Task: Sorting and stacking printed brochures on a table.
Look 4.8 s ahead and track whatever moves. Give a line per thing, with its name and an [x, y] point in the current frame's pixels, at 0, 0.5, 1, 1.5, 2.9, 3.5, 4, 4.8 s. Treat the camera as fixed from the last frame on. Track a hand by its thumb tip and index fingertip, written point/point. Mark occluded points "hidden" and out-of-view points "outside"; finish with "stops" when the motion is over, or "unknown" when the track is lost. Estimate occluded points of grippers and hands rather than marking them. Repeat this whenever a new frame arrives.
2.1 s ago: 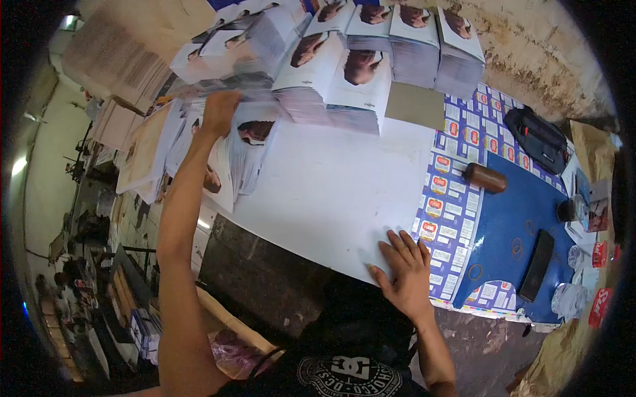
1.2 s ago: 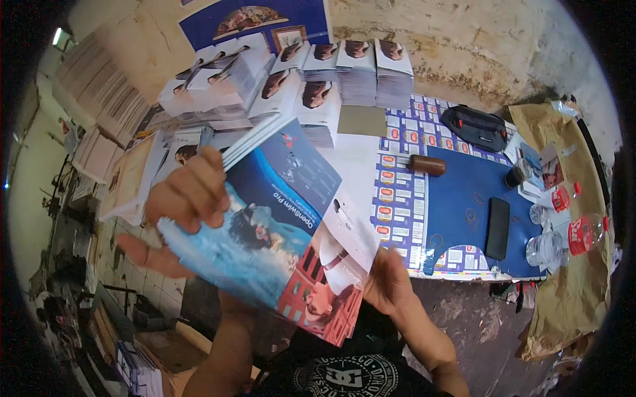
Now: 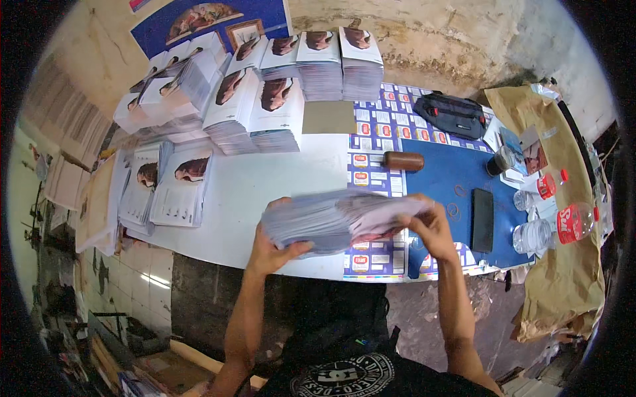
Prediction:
stack of unfolded blue and red brochures: [340, 222] [345, 233] [355, 244] [353, 231] [353, 248] [351, 225] [354, 231] [354, 238]
left hand: [310, 238]/[291, 198] [316, 260]/[290, 198] [322, 273]/[296, 207] [317, 251]/[302, 213] [316, 274]/[305, 243] [318, 236]/[297, 183] [319, 246]/[310, 215] [317, 250]/[303, 233]
right hand: [398, 217]/[396, 204] [388, 239]/[395, 216] [396, 249]/[403, 222] [389, 237]/[401, 221] [389, 254]/[400, 227] [386, 250]/[397, 233] [381, 242]/[390, 230] [379, 241]/[382, 237]

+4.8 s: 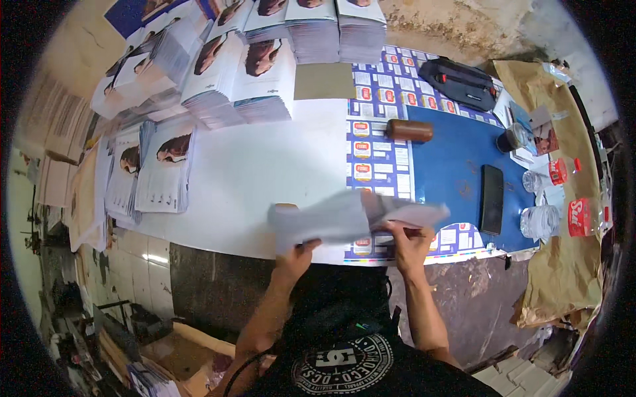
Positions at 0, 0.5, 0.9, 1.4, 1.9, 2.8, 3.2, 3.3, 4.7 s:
stack of unfolded blue and red brochures: [356, 218] [362, 121] [353, 105] stops
brown wooden pressing block: [410, 131] [420, 131] [426, 131] [460, 129] stops
printed brochure with portrait cover: hidden hidden hidden [361, 103] [350, 199] [376, 241] [363, 208] [360, 208] [356, 207]
left hand: [314, 233]/[299, 213] [324, 112]/[316, 111] [329, 88]/[315, 102] [354, 138]/[350, 97] [324, 239]/[327, 207] [329, 256]/[317, 219] [329, 232]/[319, 207] [329, 234]/[318, 210] [344, 232]/[346, 204]
right hand: [383, 221]/[387, 216] [400, 130]/[398, 133] [431, 142]/[434, 118] [459, 133]/[466, 110] [420, 232]/[421, 213] [430, 272]/[412, 256] [371, 225]/[377, 195] [369, 227]/[374, 195] [357, 234]/[366, 201]

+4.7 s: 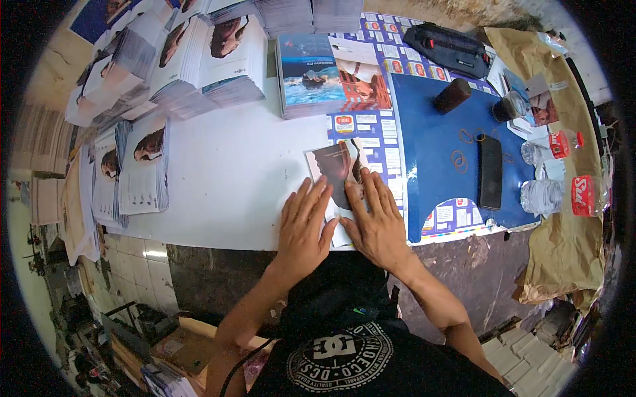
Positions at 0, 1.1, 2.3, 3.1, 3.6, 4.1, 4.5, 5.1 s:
brown wooden pressing block: [452, 96] [360, 147] [420, 147] [447, 145] stops
printed brochure with portrait cover: [340, 189] [348, 196] [263, 185] [233, 194] [211, 198] stops
printed brochure with portrait cover: hidden hidden hidden [381, 183] [348, 186] stops
left hand: [330, 215]/[329, 185] [332, 215]/[332, 191] [311, 246]/[292, 218] [319, 230]/[305, 197] [319, 219]/[309, 194] [316, 217]/[316, 194] [316, 215]/[314, 193] [334, 213]/[336, 186]
right hand: [344, 215]/[351, 180] [355, 156]/[343, 132] [407, 149]/[419, 126] [412, 193]/[418, 174] [343, 239]/[371, 175] [328, 251]/[352, 183] [329, 251]/[351, 185] unknown

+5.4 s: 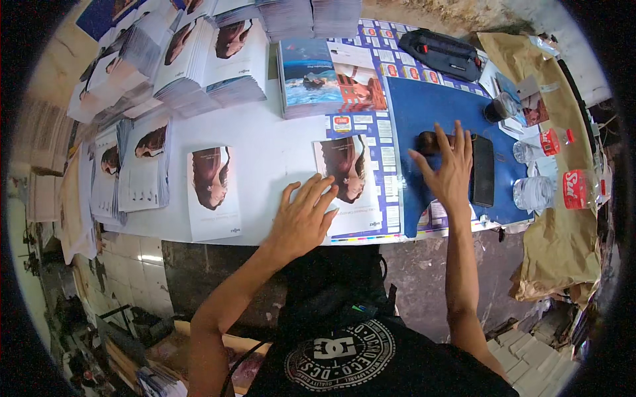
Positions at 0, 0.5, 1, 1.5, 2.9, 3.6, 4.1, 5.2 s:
brown wooden pressing block: [435, 143] [357, 156] [384, 247] [358, 130] [438, 162] [438, 162] [438, 162] [426, 170]
printed brochure with portrait cover: [347, 186] [347, 188] [347, 186] [341, 196] [219, 170] stops
printed brochure with portrait cover: hidden hidden hidden hidden [355, 195] [333, 190] [333, 190] [339, 190]
left hand: [332, 211]/[333, 187] [332, 212]/[333, 190] [344, 212]/[346, 187] [366, 254]/[365, 233] [309, 237]/[290, 205] [301, 210]/[302, 193] [305, 211]/[303, 191] [322, 213]/[324, 191]
right hand: [414, 153]/[437, 124] [346, 162]/[355, 136] [372, 250]/[377, 226] [348, 138]/[355, 114] [445, 186]/[392, 174] [332, 212]/[334, 177] [332, 213]/[333, 179] [411, 174]/[426, 156]

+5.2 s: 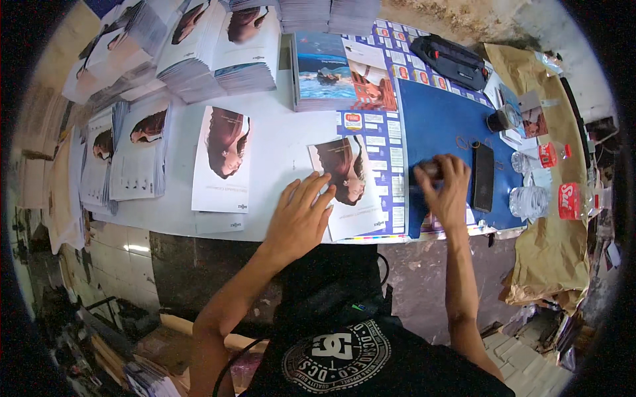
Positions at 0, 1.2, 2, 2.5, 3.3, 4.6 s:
brown wooden pressing block: [433, 173] [438, 180] [436, 178] [444, 179] [444, 179] [382, 211]
printed brochure with portrait cover: [346, 187] [329, 190] [211, 128] [212, 135] stops
printed brochure with portrait cover: hidden hidden hidden [349, 138] [330, 183] [334, 181]
left hand: [328, 208]/[332, 186] [307, 241]/[329, 219] [255, 153]/[232, 97] [311, 187]/[317, 159] [305, 206]/[298, 183] [317, 207]/[322, 181]
right hand: [418, 175]/[433, 158] [425, 174]/[442, 162] [423, 174]/[442, 159] [432, 201]/[394, 182] [333, 206]/[334, 176] [368, 212]/[381, 188]

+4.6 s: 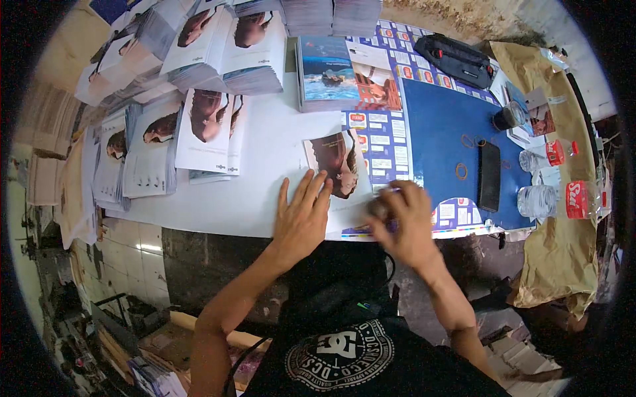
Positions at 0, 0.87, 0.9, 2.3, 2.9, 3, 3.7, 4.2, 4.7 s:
brown wooden pressing block: [386, 208] [383, 180] [372, 176] [432, 139] [432, 140] [432, 141] [446, 152] [451, 149] [451, 149]
printed brochure with portrait cover: [338, 179] [335, 179] [332, 179] [206, 141] stops
printed brochure with portrait cover: hidden hidden hidden hidden hidden hidden hidden [342, 95] [348, 155]
left hand: [323, 204]/[327, 179] [369, 243]/[364, 207] [368, 243]/[363, 207] unknown
right hand: [372, 210]/[385, 186] [368, 186]/[381, 163] [358, 180]/[370, 157] [419, 134]/[433, 125] [420, 138]/[432, 128] [420, 138]/[433, 128] [427, 144]/[447, 130] [444, 181]/[417, 170] [446, 176]/[396, 168]

